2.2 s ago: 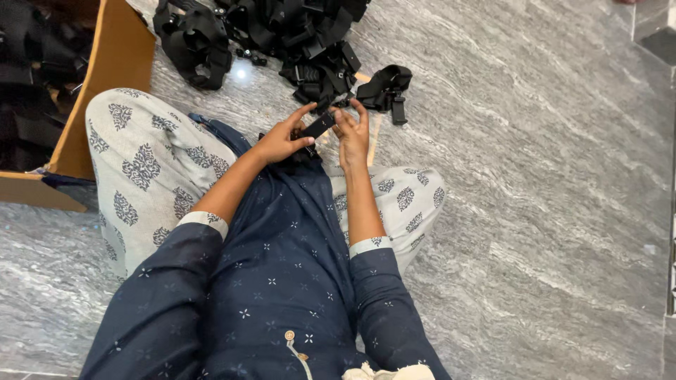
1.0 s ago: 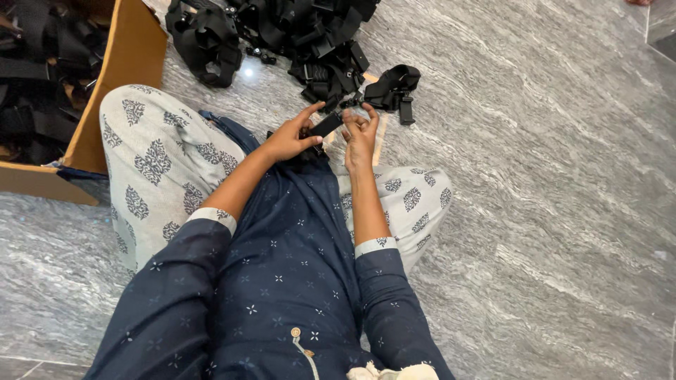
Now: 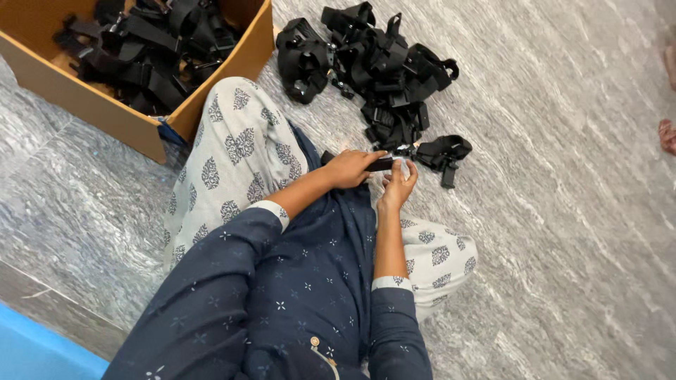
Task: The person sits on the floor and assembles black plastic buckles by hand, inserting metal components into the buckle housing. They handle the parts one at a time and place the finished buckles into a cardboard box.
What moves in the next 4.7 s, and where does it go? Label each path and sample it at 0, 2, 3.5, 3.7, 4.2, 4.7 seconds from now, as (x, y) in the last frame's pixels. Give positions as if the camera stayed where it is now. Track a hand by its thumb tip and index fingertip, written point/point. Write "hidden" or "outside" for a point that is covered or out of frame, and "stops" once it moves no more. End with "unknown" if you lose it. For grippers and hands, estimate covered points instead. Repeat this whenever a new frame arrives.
left hand: (369, 176)/(384, 150) (332, 84)/(328, 80) (357, 171)/(365, 160) (360, 172)/(360, 168) (359, 176)/(363, 171) (354, 176)/(360, 173)
right hand: (400, 164)/(407, 163) (389, 168)/(385, 170) (363, 182)/(370, 173) (371, 176)/(375, 172) (369, 179)/(371, 174) (363, 184)/(369, 178)

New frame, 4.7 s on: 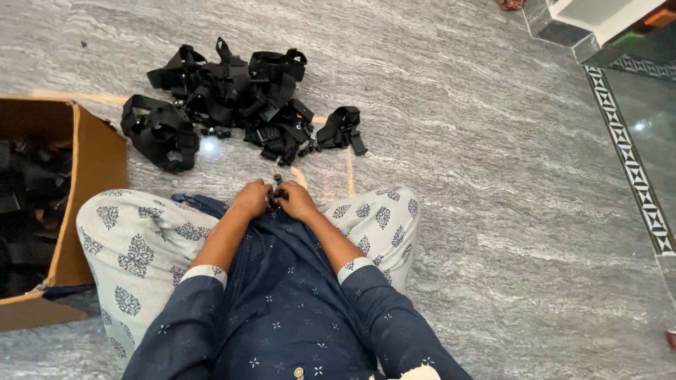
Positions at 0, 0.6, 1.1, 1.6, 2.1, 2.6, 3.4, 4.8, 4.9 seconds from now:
small black plastic buckle: (275, 194) (274, 192) (275, 192) (274, 184) (275, 184) (273, 180) (262, 177) stops
left hand: (266, 200)/(269, 193) (266, 199)/(269, 188) (274, 195)/(266, 189) (276, 189)/(268, 187) (272, 191)/(266, 182) (270, 181)/(262, 181) (257, 180)/(251, 175) (258, 183)/(259, 174) (261, 183)/(260, 174)
right hand: (277, 202)/(277, 193) (279, 199)/(277, 191) (275, 199)/(274, 190) (276, 194)/(274, 184) (277, 189)/(274, 181) (274, 186)/(273, 178) (384, 145)/(422, 149) (269, 181)/(267, 176) (269, 181)/(267, 175)

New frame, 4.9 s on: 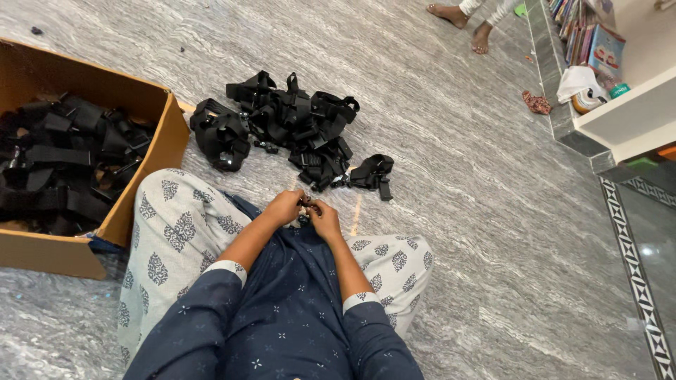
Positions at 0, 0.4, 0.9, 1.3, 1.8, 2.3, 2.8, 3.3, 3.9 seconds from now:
right hand: (308, 209)/(308, 203) (306, 211)/(308, 199) (305, 211)/(306, 197) (305, 211)/(310, 197) (309, 210)/(312, 201) (307, 207)/(311, 201) (308, 206)/(313, 204) (306, 205)/(312, 196) (298, 225)/(304, 216)

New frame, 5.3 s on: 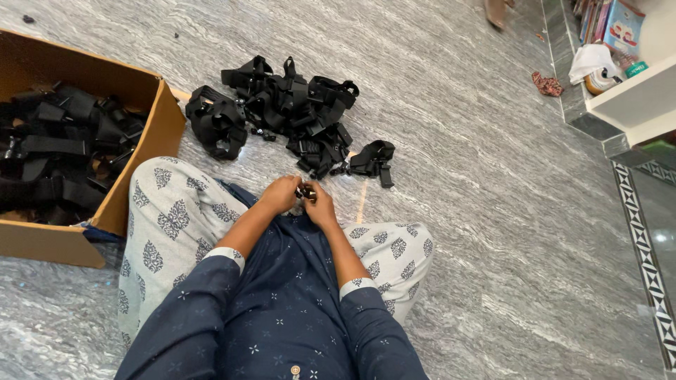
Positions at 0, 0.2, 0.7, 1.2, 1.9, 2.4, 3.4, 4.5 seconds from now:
right hand: (304, 197)/(306, 184) (304, 195)/(306, 186) (307, 196)/(312, 190) (308, 192)/(311, 185) (308, 189)/(310, 182) (310, 190)/(310, 182) (309, 187)/(311, 183) (315, 188)/(312, 184)

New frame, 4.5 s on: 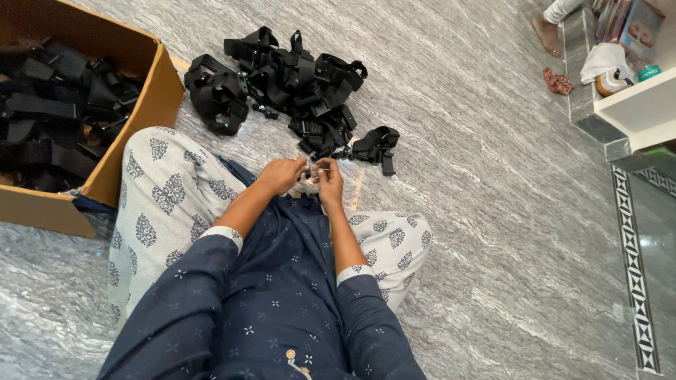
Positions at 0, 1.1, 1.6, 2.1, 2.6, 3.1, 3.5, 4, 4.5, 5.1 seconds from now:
small black plastic buckle: (314, 168) (313, 184) (327, 175) (312, 173) stops
left hand: (305, 169)/(301, 165) (291, 198)/(291, 188) (297, 179)/(298, 172) (300, 182)/(301, 175) (302, 178)/(301, 169) (302, 178)/(300, 173) (304, 171)/(302, 166) stops
right hand: (319, 171)/(316, 167) (306, 188)/(312, 181) (322, 178)/(324, 168) (305, 176)/(312, 168) (312, 172)/(312, 167) (311, 173)/(315, 166) (313, 172)/(315, 166) (313, 173)/(318, 165) (312, 174)/(316, 165) (312, 175)/(312, 166)

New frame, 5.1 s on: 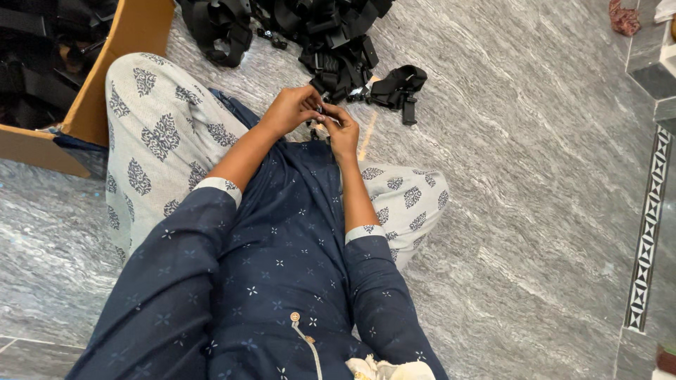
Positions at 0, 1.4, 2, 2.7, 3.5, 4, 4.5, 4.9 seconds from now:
left hand: (318, 116)/(316, 103) (318, 112)/(321, 94) (317, 114)/(320, 98) (315, 107)/(312, 100) (310, 113)/(324, 91) (309, 117)/(324, 86) (314, 107)/(316, 93) (314, 106)/(314, 96)

